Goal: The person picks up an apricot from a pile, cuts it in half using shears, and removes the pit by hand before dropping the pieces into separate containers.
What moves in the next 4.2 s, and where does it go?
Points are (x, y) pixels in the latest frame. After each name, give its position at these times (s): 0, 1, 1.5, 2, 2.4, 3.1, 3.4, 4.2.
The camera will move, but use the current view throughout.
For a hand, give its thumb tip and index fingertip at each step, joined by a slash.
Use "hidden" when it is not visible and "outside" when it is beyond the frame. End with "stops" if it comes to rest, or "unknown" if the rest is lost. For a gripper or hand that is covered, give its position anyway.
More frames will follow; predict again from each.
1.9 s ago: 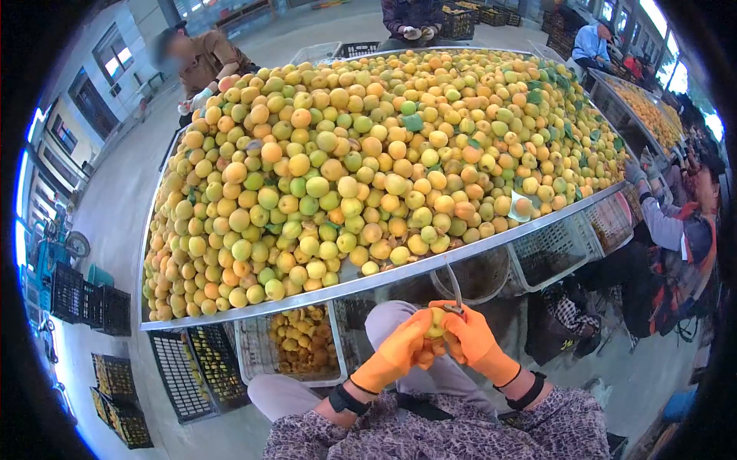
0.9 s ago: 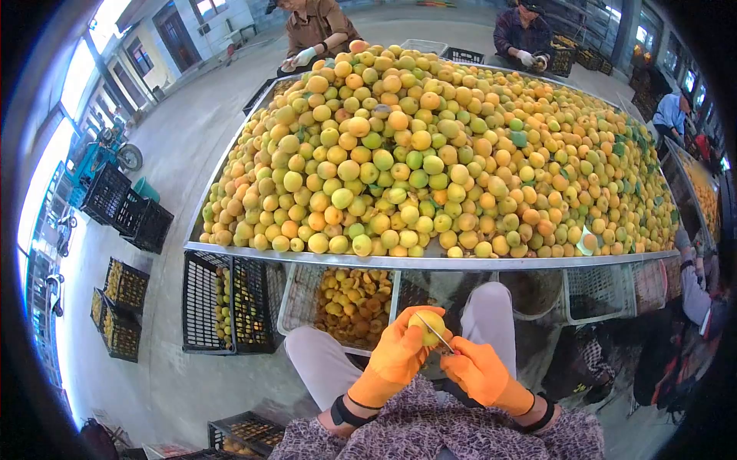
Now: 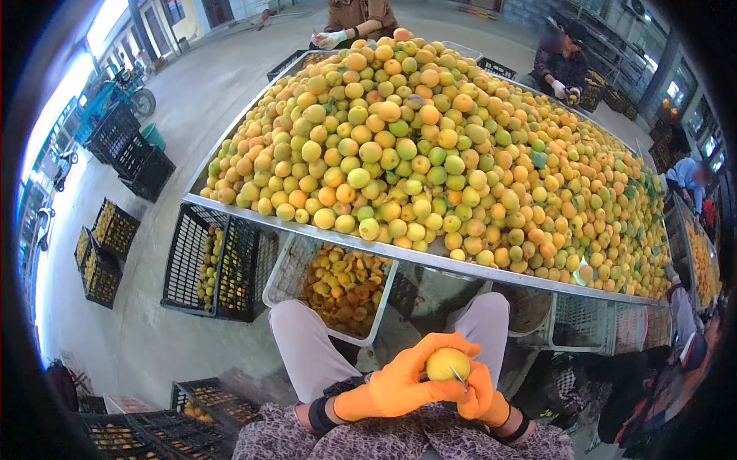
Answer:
curved knife with red handle: (463, 383) (454, 360) (449, 349) (447, 328) (437, 345) (437, 319) (441, 336) (422, 360)
yellow-green apricot: (447, 367) (464, 381) (418, 309) (430, 329) (428, 337) (418, 330) (408, 339) (409, 370)
left hand: (458, 389)/(463, 341) (474, 400)/(488, 357) (430, 319)/(421, 286) (418, 297)/(442, 317) (426, 307)/(440, 332) (410, 318)/(425, 316) (392, 315)/(420, 332) (404, 352)/(423, 363)
right hand: (454, 386)/(438, 371) (442, 391)/(433, 373) (445, 366)/(447, 371) (427, 345)/(433, 308) (423, 359)/(429, 318) (423, 328)/(415, 329) (414, 355)/(418, 323) (412, 379)/(408, 348)

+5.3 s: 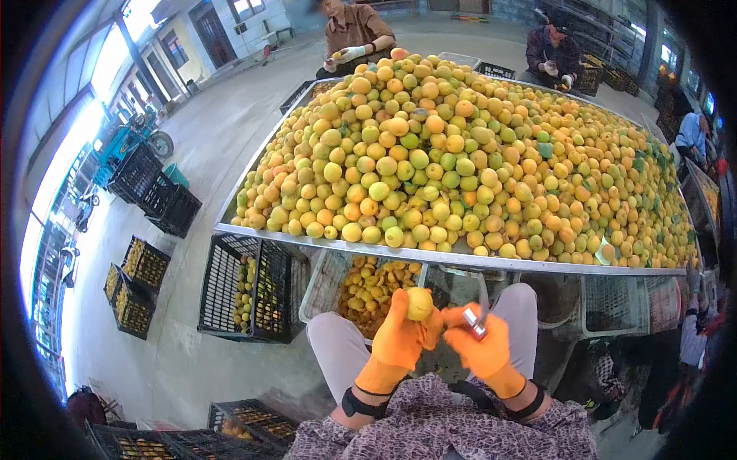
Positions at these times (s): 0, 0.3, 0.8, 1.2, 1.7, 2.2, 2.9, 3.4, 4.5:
curved knife with red handle: (474, 323) (453, 322) (476, 315) (443, 329) (440, 342) (446, 359) (433, 368) (391, 381) (399, 361)
yellow-green apricot: (417, 304) (429, 320) (424, 322) (434, 339) (436, 360) (436, 366) (426, 364) (391, 376) (406, 366)
left hand: (397, 294)/(427, 297) (409, 307)/(441, 310) (403, 313)/(436, 313) (415, 327)/(444, 336) (432, 350)/(436, 342) (431, 344)/(445, 347) (439, 365)/(442, 356) (397, 395)/(399, 381) (411, 373)/(406, 362)
right hand: (442, 337)/(440, 322) (458, 335)/(460, 326) (460, 338)/(463, 324) (446, 349)/(432, 319) (443, 364)/(433, 337) (435, 385)/(430, 345) (431, 377)/(420, 349) (392, 385)/(384, 361) (400, 367)/(396, 354)

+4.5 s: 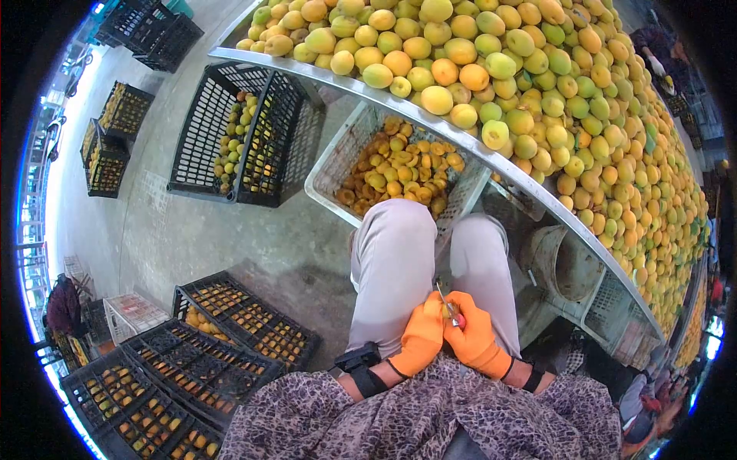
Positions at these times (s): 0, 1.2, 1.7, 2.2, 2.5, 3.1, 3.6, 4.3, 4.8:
curved knife with red handle: (450, 312) (544, 306) (570, 322) (553, 341) (568, 327) (669, 340) (664, 350) (643, 375) (638, 361)
yellow-green apricot: (447, 310) (514, 328) (512, 335) (520, 337) (538, 320) (579, 324) (562, 348) (537, 356) (553, 358)
left hand: (442, 314)/(439, 297) (472, 314)/(486, 254) (508, 363)/(530, 302) (514, 350)/(543, 308) (535, 345)/(558, 292) (584, 303)/(592, 294) (576, 311)/(583, 331) (553, 306)/(547, 349) (565, 326)/(564, 336)
right hand: (449, 321)/(448, 300) (538, 308)/(500, 328) (559, 334)/(536, 340) (543, 345)/(555, 334) (554, 352)/(557, 341) (673, 346)/(643, 360) (669, 340)/(639, 362) (645, 363)/(614, 385) (633, 346)/(612, 371)

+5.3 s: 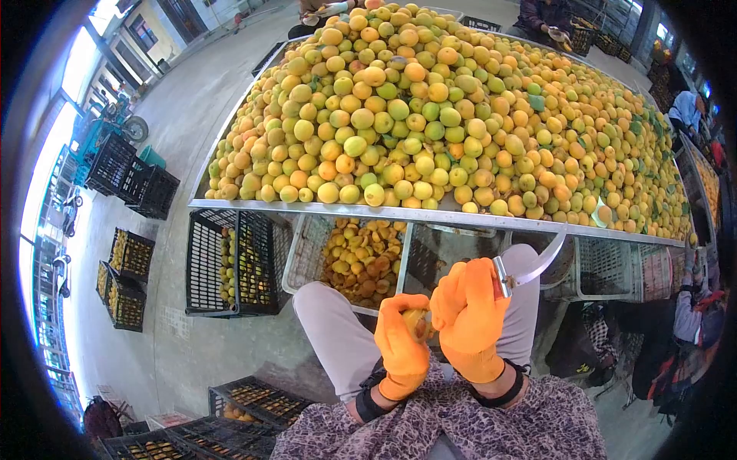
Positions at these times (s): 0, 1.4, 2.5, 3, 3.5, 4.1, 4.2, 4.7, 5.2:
curved knife with red handle: (500, 278) (499, 273) (427, 317) (487, 282) (492, 315) (512, 239) (503, 205) (524, 279) (538, 262)
yellow-green apricot: (417, 323) (418, 337) (408, 321) (412, 320) (362, 271) hidden hidden hidden hidden
left hand: (418, 322)/(417, 302) (438, 325)/(421, 317) (387, 285)/(418, 298) (409, 299)/(416, 300) (365, 272)/(367, 257) (359, 234)/(349, 223) (361, 223)/(353, 213) (464, 193)/(464, 184) (488, 198)/(488, 190)
right hand: (464, 264)/(467, 291) (485, 258)/(480, 302) (421, 330)/(417, 305) (470, 290)/(467, 289) (477, 319)/(482, 306) (499, 240)/(503, 230) (502, 212)/(507, 201) (508, 276)/(500, 280) (522, 265)/(512, 268)

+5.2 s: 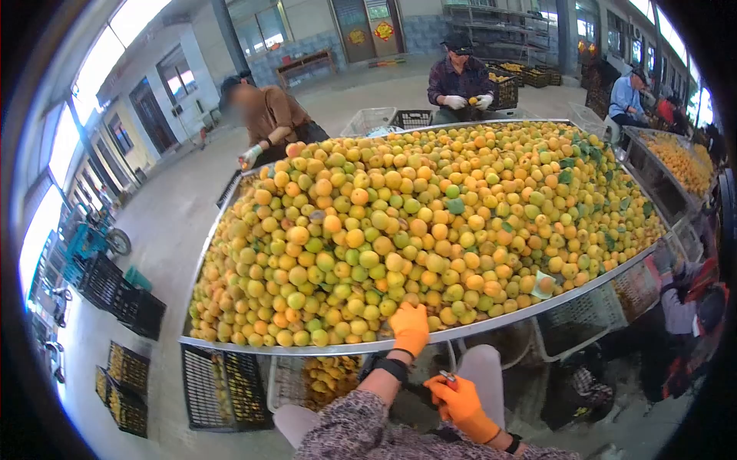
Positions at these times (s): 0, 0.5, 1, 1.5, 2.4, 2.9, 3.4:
curved knife with red handle: (449, 377) (463, 358) (374, 390) (336, 399) (340, 422) (340, 407) (360, 414)
orange-yellow apricot: (410, 302) (397, 322) (328, 403) (317, 423) (316, 435) (314, 437) (306, 428)
left hand: (418, 318)/(418, 310) (402, 334)/(399, 309) (332, 421)/(328, 382) (312, 437)/(321, 399) (308, 444)/(330, 410) (304, 447)/(320, 406) (300, 441)/(313, 411)
right hand: (432, 384)/(427, 386) (464, 360)/(452, 365) (372, 399)/(366, 401) (324, 413)/(328, 409) (330, 435)/(329, 422) (330, 418)/(334, 412) (371, 411)/(357, 435)

